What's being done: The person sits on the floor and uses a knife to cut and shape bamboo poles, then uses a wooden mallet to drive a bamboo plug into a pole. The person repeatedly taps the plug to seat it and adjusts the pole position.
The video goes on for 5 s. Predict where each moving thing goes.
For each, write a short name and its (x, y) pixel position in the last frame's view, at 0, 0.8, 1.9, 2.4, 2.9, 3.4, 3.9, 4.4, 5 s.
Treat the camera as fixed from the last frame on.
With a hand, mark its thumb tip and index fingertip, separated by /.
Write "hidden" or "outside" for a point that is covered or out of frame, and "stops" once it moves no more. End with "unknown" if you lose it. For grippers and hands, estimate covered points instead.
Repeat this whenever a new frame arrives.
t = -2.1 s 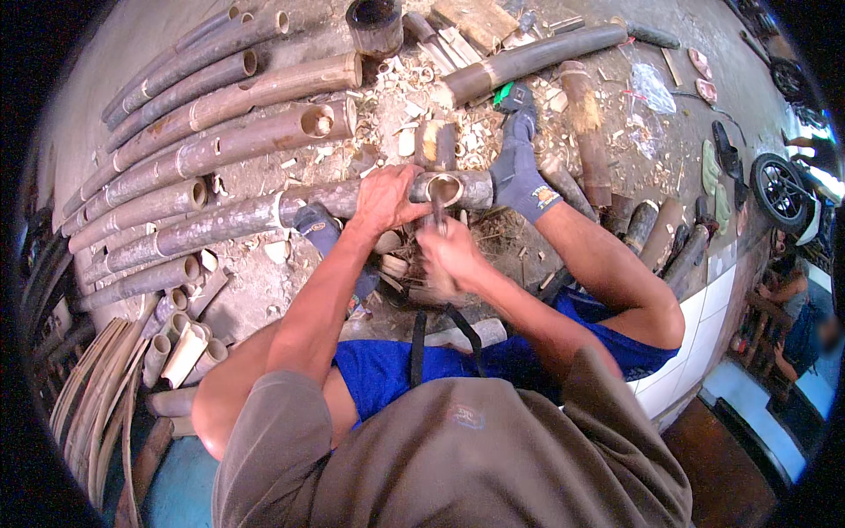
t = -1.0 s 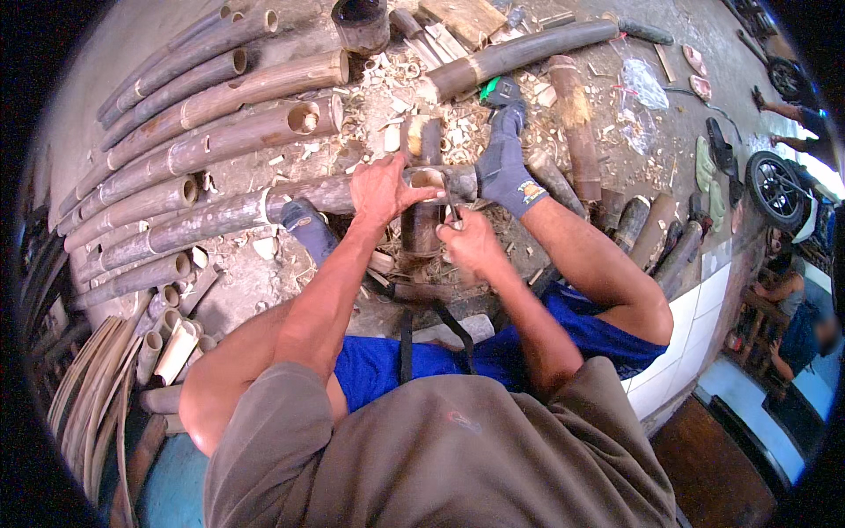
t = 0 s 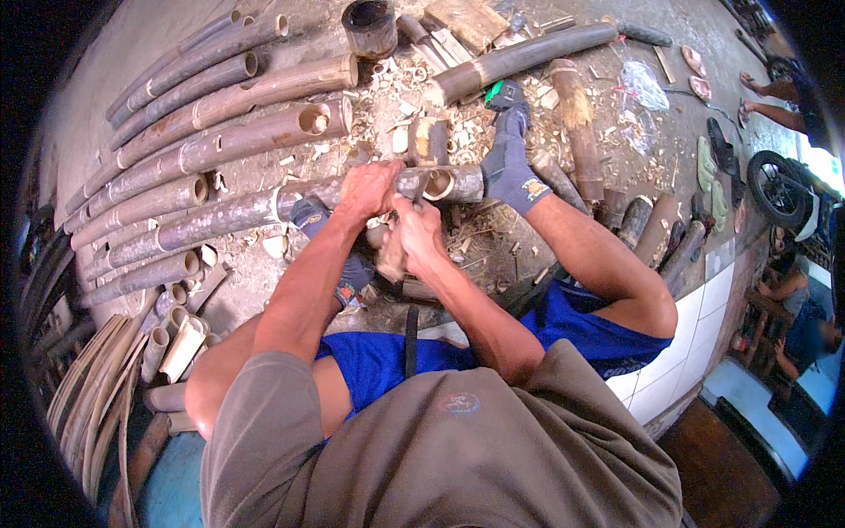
knife with wooden handle: (405, 224) (499, 130) (499, 176) (407, 136) (438, 124) (402, 136) (490, 176) (429, 125) (359, 202)
left hand: (406, 194)/(396, 171) (504, 85)/(502, 105) (506, 149)/(487, 186) (396, 135)/(415, 151) (436, 111)/(426, 121) (382, 132)/(420, 143) (493, 148)/(477, 189) (415, 112)/(424, 155) (372, 198)/(383, 182)
right hand: (395, 196)/(389, 204) (518, 99)/(495, 93) (516, 133)/(520, 135) (366, 122)/(366, 108) (429, 87)/(432, 84) (352, 118)/(357, 110) (509, 126)/(516, 130) (411, 87)/(423, 80) (335, 213)/(325, 195)

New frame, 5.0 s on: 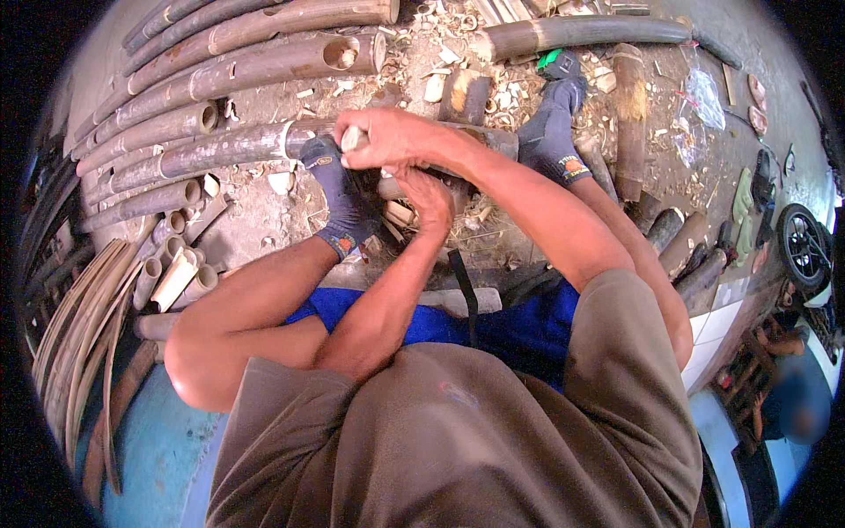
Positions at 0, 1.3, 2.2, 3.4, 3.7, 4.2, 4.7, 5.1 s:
knife with wooden handle: (376, 150) (513, 158) (492, 98) (471, 203) (458, 196) (452, 189) (412, 189) (428, 194)
left hand: (392, 149)/(408, 132) (546, 137)/(509, 159) (493, 72)/(500, 119) (440, 164)/(437, 112) (445, 160)/(440, 116) (443, 163)/(441, 115) (443, 147)/(440, 116) (454, 156)/(440, 116)
right hand: (347, 161)/(339, 138) (565, 114)/(568, 114) (483, 40)/(490, 42) (462, 223)/(466, 205) (441, 206)/(447, 198) (440, 208)/(448, 200) (412, 155)/(411, 157) (429, 164)/(427, 165)

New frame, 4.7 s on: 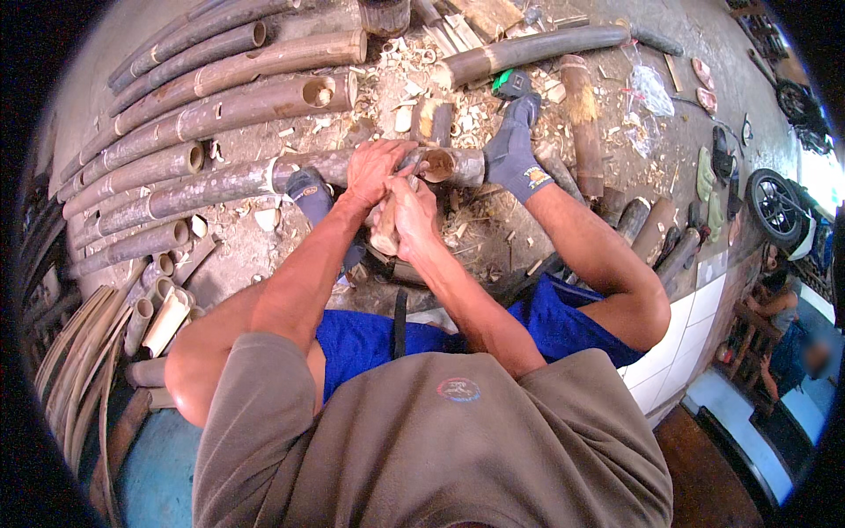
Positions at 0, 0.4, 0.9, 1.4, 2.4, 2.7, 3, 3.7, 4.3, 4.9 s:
knife with wooden handle: (393, 209) (408, 211) (460, 211) (486, 171) (386, 185) (418, 208) (463, 249) (470, 244) stops
short smooth dark bamboo pole: (532, 48) (532, 48) (532, 48) (532, 48) (532, 48) (532, 48) (532, 48) (538, 72) (495, 87) (325, 40)
left hand: (416, 171)/(411, 144) (427, 178)/(411, 143) (448, 175)/(404, 144) (447, 164)/(408, 148) (395, 166)/(386, 154) (410, 174)/(394, 147) (456, 110)/(431, 80) (480, 105)/(484, 138) (516, 81)/(492, 80) (404, 67)/(328, 38)
right hand: (390, 178)/(389, 181) (406, 185)/(404, 187) (443, 209)/(445, 206) (471, 189)/(474, 190) (398, 148)/(391, 158) (422, 172)/(415, 185) (444, 235)/(455, 235) (514, 153)/(482, 159) (459, 270)/(470, 230) (464, 258)/(480, 232)

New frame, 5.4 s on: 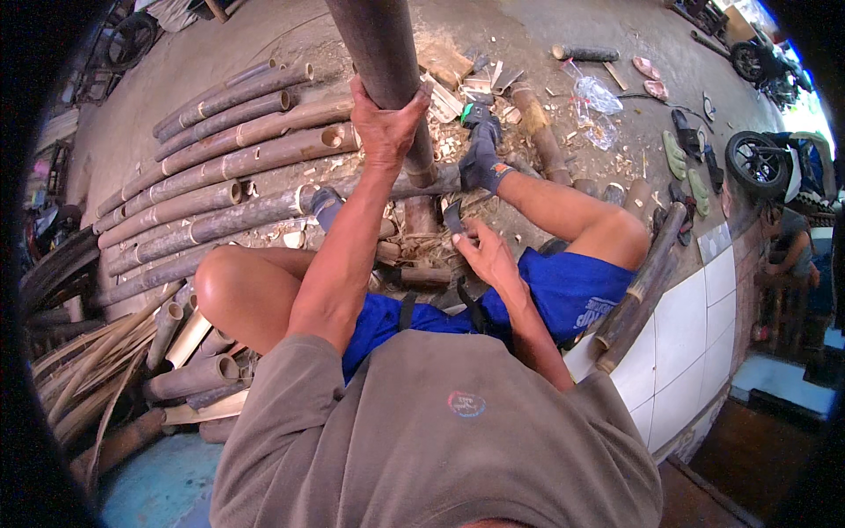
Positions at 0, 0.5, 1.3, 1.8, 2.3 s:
short smooth dark bamboo pole: (389, 73) (422, 69) (430, 80) (447, 64) (523, 84)
left hand: (431, 87)/(380, 72) (457, 92)/(402, 64) (455, 134)/(419, 105) (477, 69)/(438, 60) (411, 200)/(394, 170)
right hand: (460, 237)/(470, 220) (446, 47)/(463, 31) outside (472, 51)/(506, 20) (517, 125)/(540, 126)

